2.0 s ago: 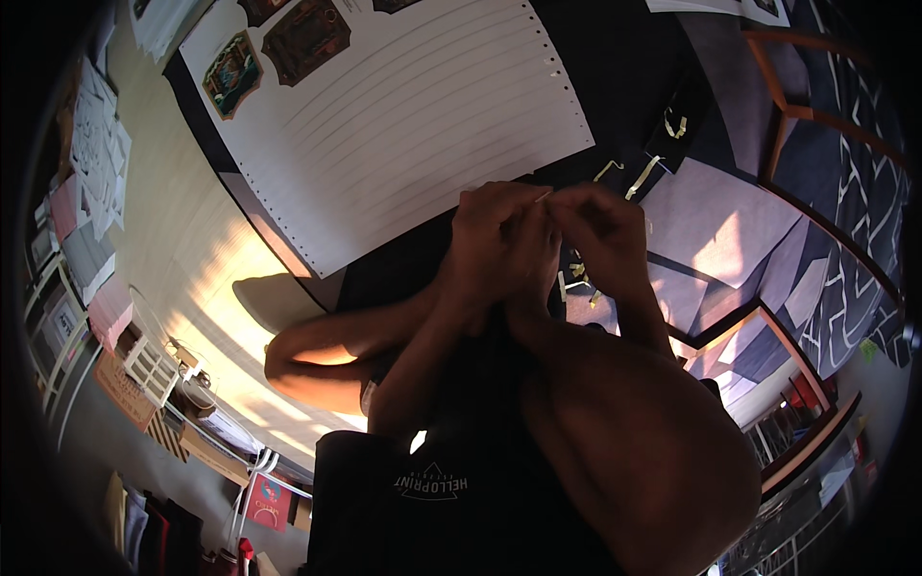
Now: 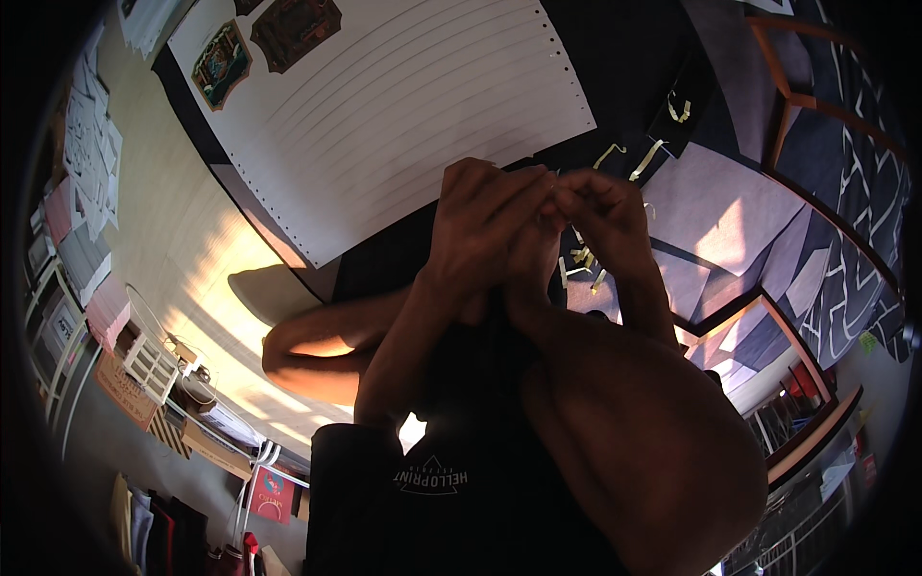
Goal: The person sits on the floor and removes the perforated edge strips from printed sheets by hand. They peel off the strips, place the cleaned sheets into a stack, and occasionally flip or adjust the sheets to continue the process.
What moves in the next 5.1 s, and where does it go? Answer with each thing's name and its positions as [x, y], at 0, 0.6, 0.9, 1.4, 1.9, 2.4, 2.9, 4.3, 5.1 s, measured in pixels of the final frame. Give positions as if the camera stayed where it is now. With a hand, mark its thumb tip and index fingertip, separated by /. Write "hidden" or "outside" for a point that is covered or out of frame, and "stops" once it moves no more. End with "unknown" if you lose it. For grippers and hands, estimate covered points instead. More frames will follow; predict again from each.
small perforated white paper strip: hidden [548, 185] [542, 184] [536, 206] [530, 229] [523, 252] [532, 250] [548, 173] [548, 166]
yellow tape backing strip: hidden hidden [541, 187] [522, 192] [598, 201] hidden hidden hidden hidden
left hand: [541, 216]/[547, 182] [535, 211]/[542, 178] [526, 209]/[537, 179] [513, 178]/[517, 174] [465, 158]/[460, 139] [512, 188]/[472, 135] [542, 229]/[480, 132] [538, 193]/[537, 153] [538, 183]/[531, 151]
right hand: [559, 193]/[546, 189] [555, 194]/[541, 188] [554, 197]/[536, 191] [538, 201]/[532, 201] [597, 207]/[605, 209] [551, 240]/[529, 238] [545, 251]/[535, 244] [562, 218]/[555, 177] [561, 213]/[561, 167]

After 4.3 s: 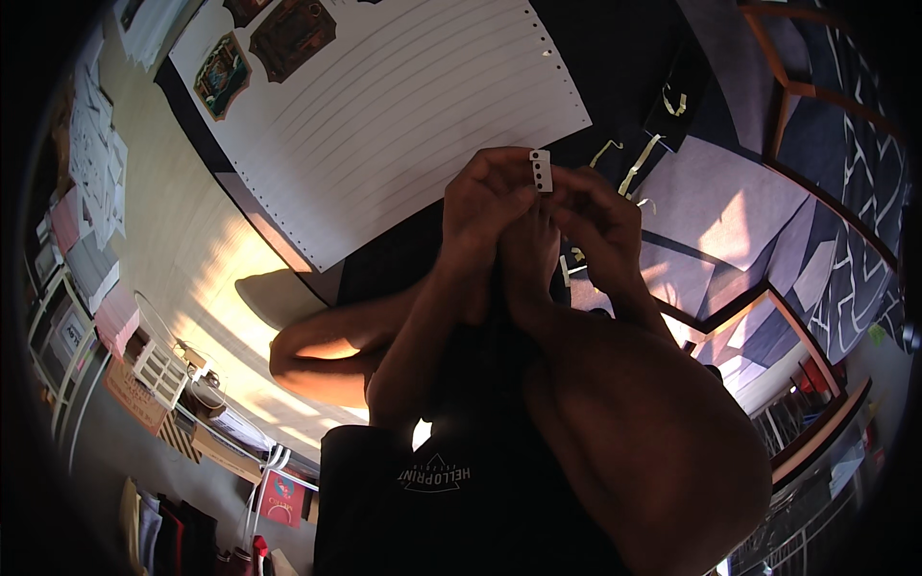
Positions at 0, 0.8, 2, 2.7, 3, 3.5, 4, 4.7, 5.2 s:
small perforated white paper strip: [542, 170] [542, 163] [540, 200] [570, 113] [569, 97] [568, 94] [568, 94] [574, 98] [574, 100]
left hand: [531, 190]/[530, 151] [532, 180]/[525, 149] [533, 212]/[541, 152] [531, 127]/[541, 95] [534, 112]/[547, 77] [539, 110]/[553, 73] [540, 109]/[564, 81] [537, 113]/[565, 80] [540, 119]/[567, 92]
right hand: [557, 215]/[548, 174] [557, 210]/[555, 164] [552, 208]/[552, 202] [603, 134]/[576, 120] [598, 109]/[576, 106] [599, 99]/[579, 101] [589, 100]/[572, 103] [597, 103]/[595, 118] [590, 101]/[593, 117]

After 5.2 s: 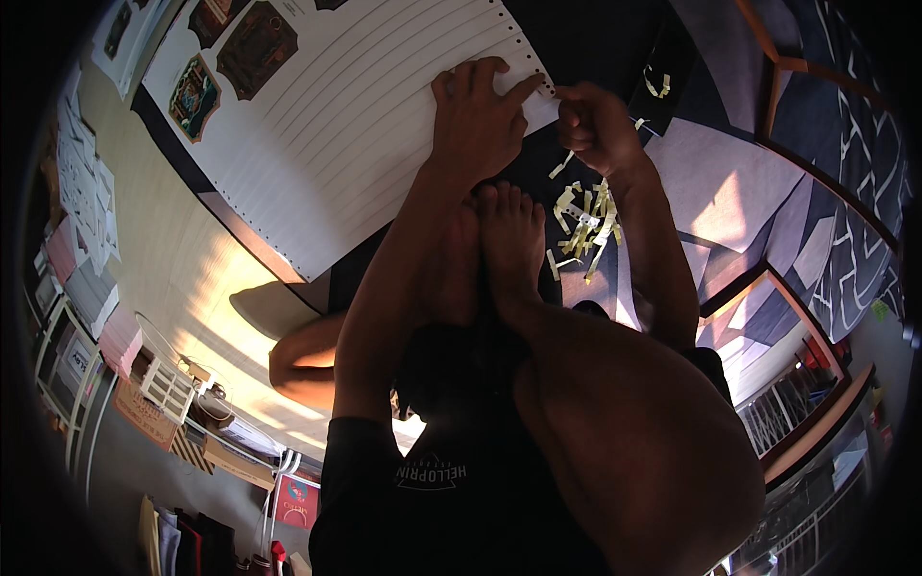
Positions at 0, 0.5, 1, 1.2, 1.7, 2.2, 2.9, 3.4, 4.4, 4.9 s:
small perforated white paper strip: [549, 89] [551, 99] [554, 112] [548, 111] [553, 114] [556, 109] [554, 103] [557, 113] [557, 113] [565, 114]
left hand: [514, 112]/[541, 81] [515, 116]/[543, 85] [541, 111]/[535, 76] [536, 113]/[522, 85] [536, 115]/[525, 84] [532, 126]/[535, 94] [524, 124]/[551, 93] [519, 134]/[543, 94] [527, 135]/[558, 103] [527, 139]/[558, 111]
right hand: [566, 88]/[570, 106] [551, 113]/[547, 105] [581, 134]/[559, 112] [566, 146]/[550, 112] [559, 132]/[551, 121] [559, 119]/[553, 121] [557, 113]/[549, 115] [561, 124]/[554, 125] stops

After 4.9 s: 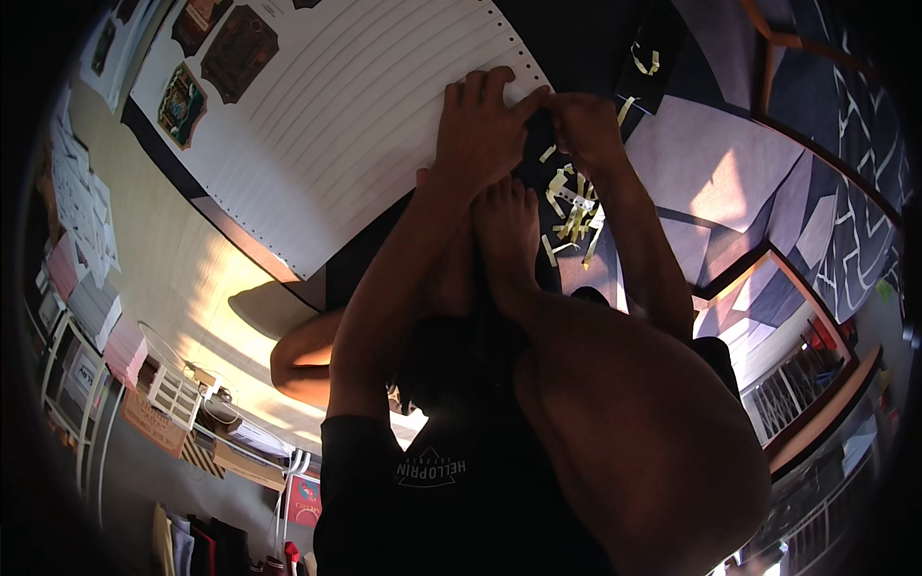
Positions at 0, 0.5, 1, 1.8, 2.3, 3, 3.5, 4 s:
left hand: [516, 123]/[545, 92] [522, 121]/[539, 85] [517, 121]/[538, 88] [519, 120]/[546, 93] [524, 130]/[542, 98] [528, 132]/[543, 99] [517, 116]/[506, 75] [510, 96]/[467, 47]
right hand: [546, 99]/[544, 113] [567, 110]/[558, 109] [552, 103]/[544, 109] [564, 94]/[553, 104] [563, 98]/[569, 93] [562, 98]/[567, 93] [545, 92]/[574, 88] [524, 86]/[572, 70]

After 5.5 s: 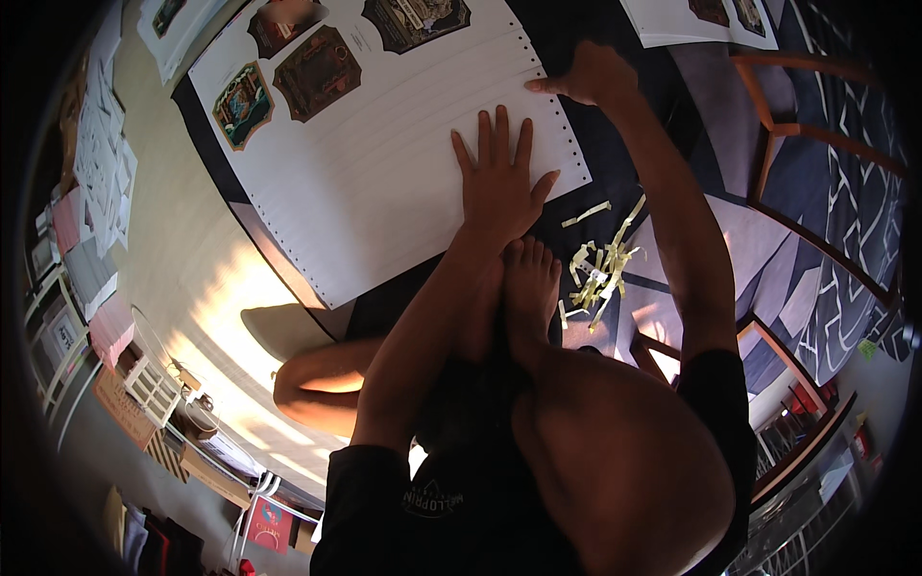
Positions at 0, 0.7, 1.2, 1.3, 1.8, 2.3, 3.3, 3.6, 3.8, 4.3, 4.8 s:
left hand: [553, 173]/[527, 122] [506, 78]/[470, 37] [507, 78]/[470, 35] [509, 78]/[472, 35] [507, 79]/[468, 35] [503, 77]/[465, 36] [422, 112]/[384, 71] [261, 140]/[249, 115] stops
right hand: [533, 94]/[581, 74] [507, 35]/[534, 25] [560, 119]/[578, 118] [569, 138]/[585, 138] [587, 192]/[607, 197] [521, 32]/[550, 33] [517, 155]/[539, 157] [318, 186]/[330, 173] [279, 197]/[289, 176] [282, 198]/[288, 164] [281, 196]/[284, 180]

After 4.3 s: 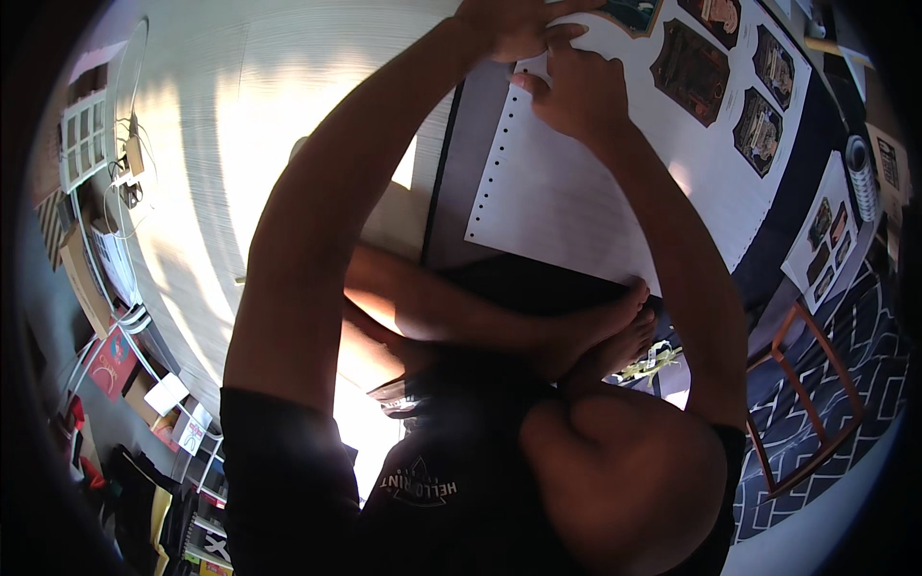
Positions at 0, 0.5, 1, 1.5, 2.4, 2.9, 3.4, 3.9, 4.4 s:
left hand: [575, 29]/outside [574, 27]/outside [573, 25]/outside [578, 22]/outside [576, 22]/outside [580, 26]/outside [578, 21]/outside [568, 10]/outside [567, 16]/[596, 0]
right hand: [519, 78]/[561, 62] [528, 79]/[549, 72] [490, 202]/[493, 198] [515, 136]/[532, 136] [486, 242]/[489, 238] [487, 255]/[492, 253] [536, 113]/[547, 116] [537, 94]/[539, 93] [499, 258]/[504, 257]

